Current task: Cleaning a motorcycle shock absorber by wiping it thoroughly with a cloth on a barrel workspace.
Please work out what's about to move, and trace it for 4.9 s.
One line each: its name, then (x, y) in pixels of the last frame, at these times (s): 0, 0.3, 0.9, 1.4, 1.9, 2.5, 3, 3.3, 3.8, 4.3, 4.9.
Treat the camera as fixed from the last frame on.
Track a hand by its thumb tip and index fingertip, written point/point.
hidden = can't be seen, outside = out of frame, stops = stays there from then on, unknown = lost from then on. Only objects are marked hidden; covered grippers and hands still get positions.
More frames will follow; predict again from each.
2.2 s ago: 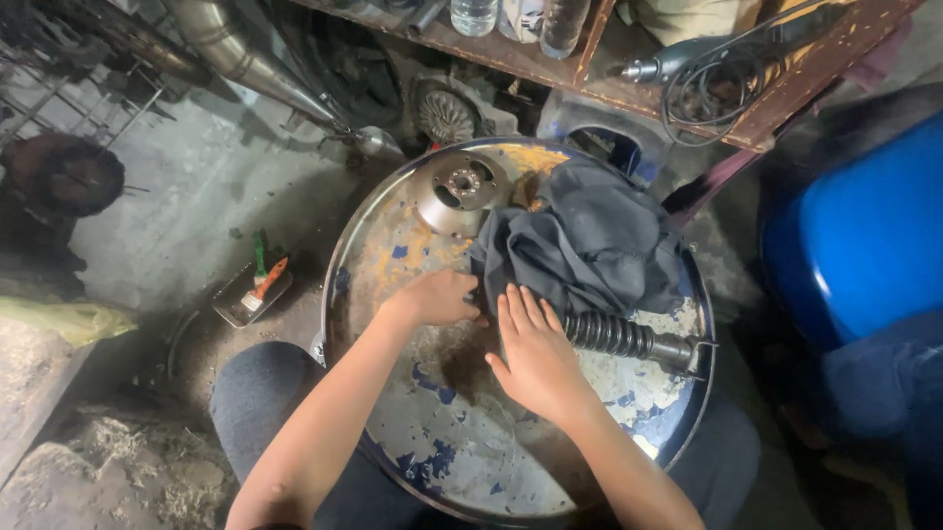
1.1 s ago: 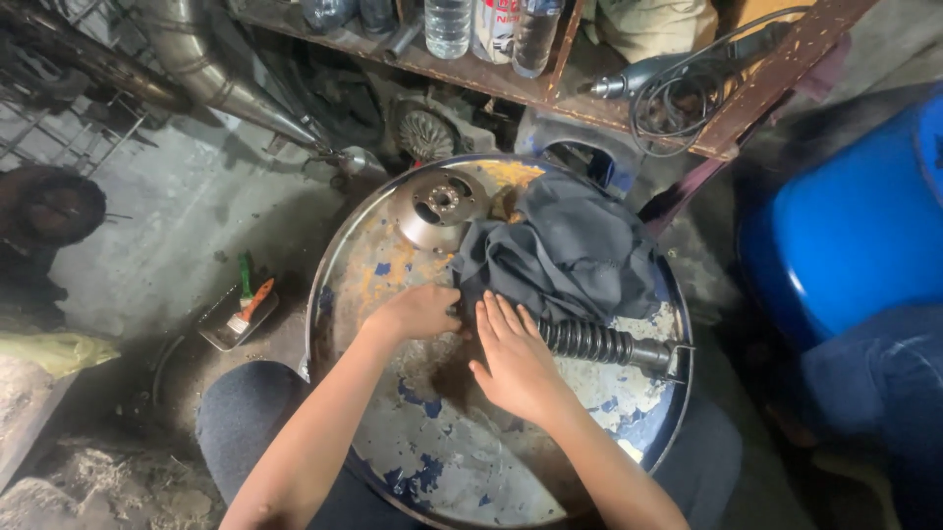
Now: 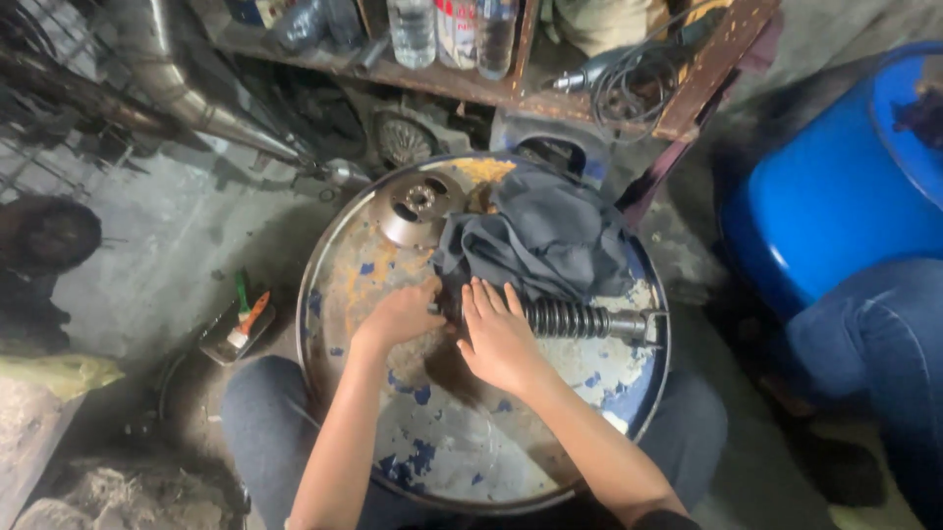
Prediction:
black coil-spring shock absorber: (542, 318) (541, 319) (541, 315) (541, 312) (522, 310) (520, 313) (523, 312) stops
dark grey cloth: (539, 238) (533, 238) (532, 234) (528, 237) (523, 238) (519, 239) (522, 235) (527, 235) stops
left hand: (449, 324)/(440, 294) (459, 327)/(449, 294) (451, 317)/(440, 280) (448, 318)/(444, 293) (430, 330)/(423, 304) (431, 320)/(423, 300) stops
right hand: (459, 342)/(466, 292) (456, 361)/(468, 311) (460, 356)/(461, 299) (483, 355)/(488, 306) (469, 324)/(470, 291) (451, 346)/(462, 295) (458, 358)/(464, 305) (458, 358)/(466, 303) (462, 356)/(470, 305) stops

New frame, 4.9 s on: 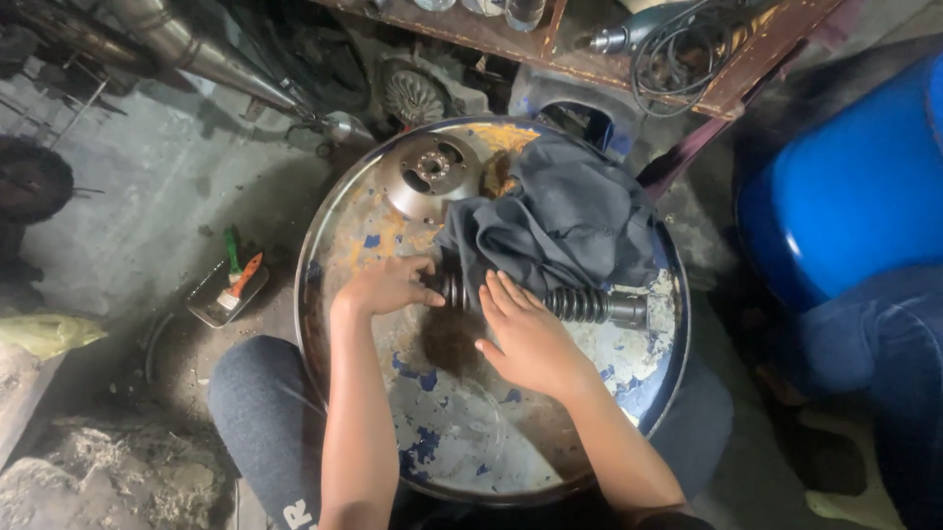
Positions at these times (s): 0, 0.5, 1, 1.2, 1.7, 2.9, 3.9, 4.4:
left hand: (446, 306)/(437, 281) (446, 306)/(436, 278) (445, 305)/(434, 279) (448, 302)/(436, 280) (448, 303)/(436, 280) (442, 306)/(427, 278) (446, 303)/(432, 282) (449, 300)/(434, 300)
right hand: (480, 349)/(486, 295) (480, 357)/(484, 295) (484, 355)/(489, 299) (480, 339)/(480, 282) (492, 346)/(483, 293) (452, 362)/(445, 303) (489, 295)/(481, 291) (551, 252)/(535, 242)

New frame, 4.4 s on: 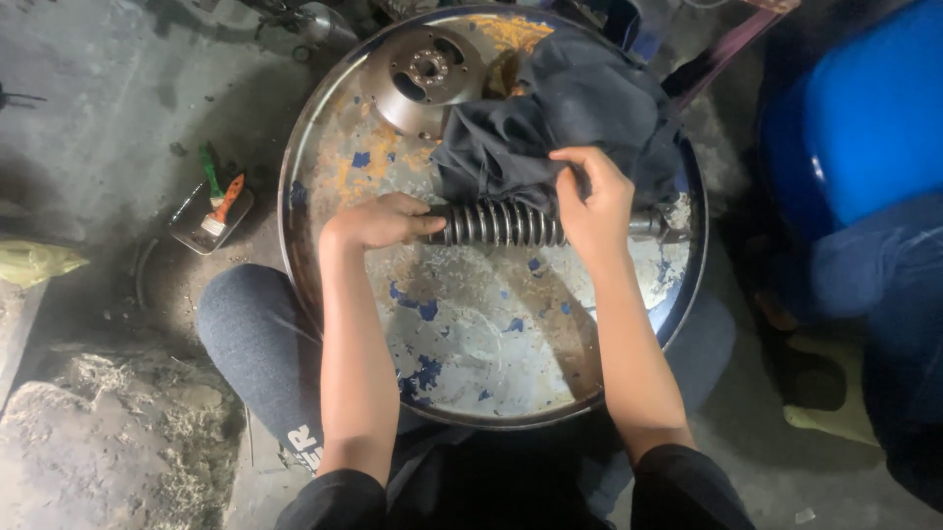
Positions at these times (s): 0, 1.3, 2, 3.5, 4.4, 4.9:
black coil-spring shock absorber: (539, 224) (549, 230) (553, 236) (555, 235) (555, 231) (558, 227)
left hand: (450, 225)/(434, 225) (446, 222)/(403, 241) (433, 208)/(422, 217) (441, 237)/(440, 203) (436, 230)/(431, 194) (434, 230)/(431, 198)
right hand: (567, 169)/(550, 158) (468, 260)/(449, 218) (474, 266)/(450, 220) (471, 265)/(455, 207) (467, 277)/(452, 217) (474, 274)/(451, 216)

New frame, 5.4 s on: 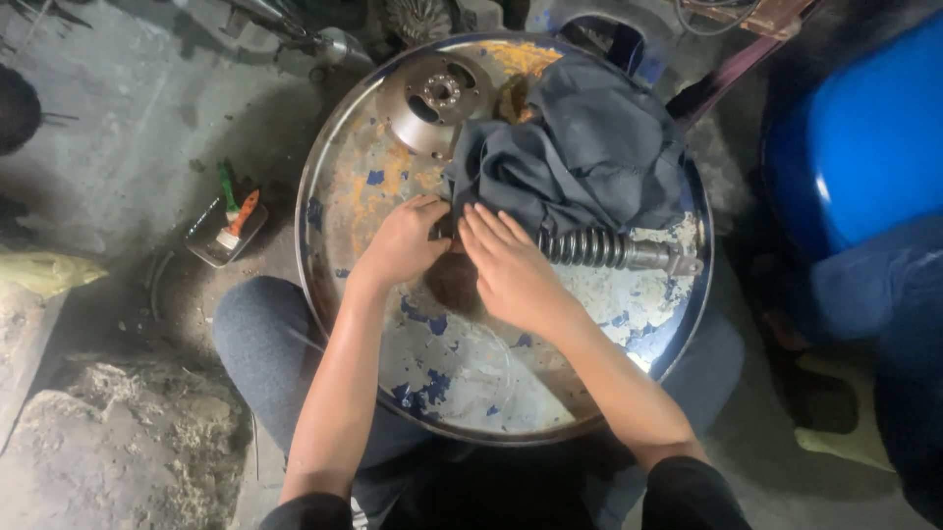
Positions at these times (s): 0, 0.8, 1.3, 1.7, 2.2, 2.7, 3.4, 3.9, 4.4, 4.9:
right hand: (483, 276)/(461, 226) (475, 268)/(457, 226) (471, 278)/(458, 228) (484, 289)/(461, 232) (494, 267)/(465, 218) (484, 268)/(463, 238) (468, 285)/(461, 228) (479, 290)/(464, 234) (481, 296)/(462, 246) (488, 283)/(463, 228)

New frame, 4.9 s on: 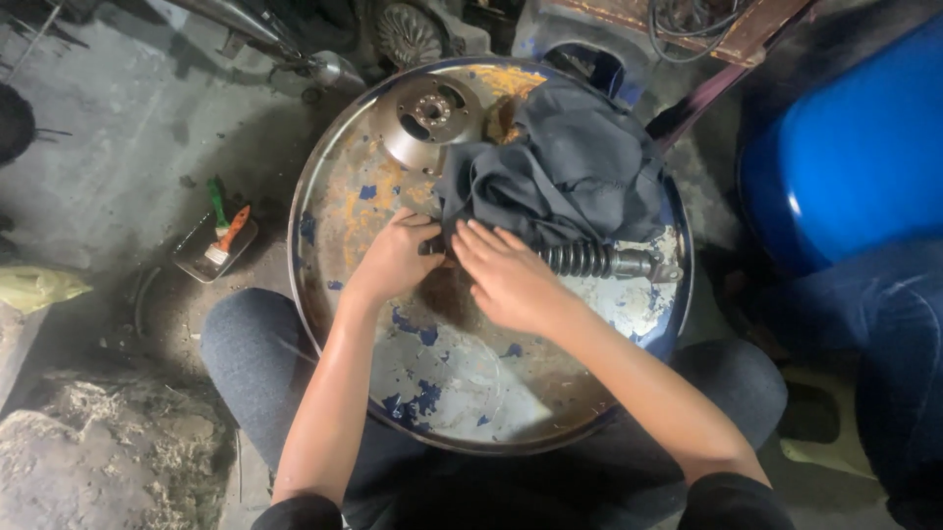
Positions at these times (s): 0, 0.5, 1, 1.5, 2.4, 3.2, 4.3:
right hand: (477, 296)/(451, 242) (468, 299)/(456, 240) (462, 315)/(451, 257) (468, 288)/(455, 233) stops

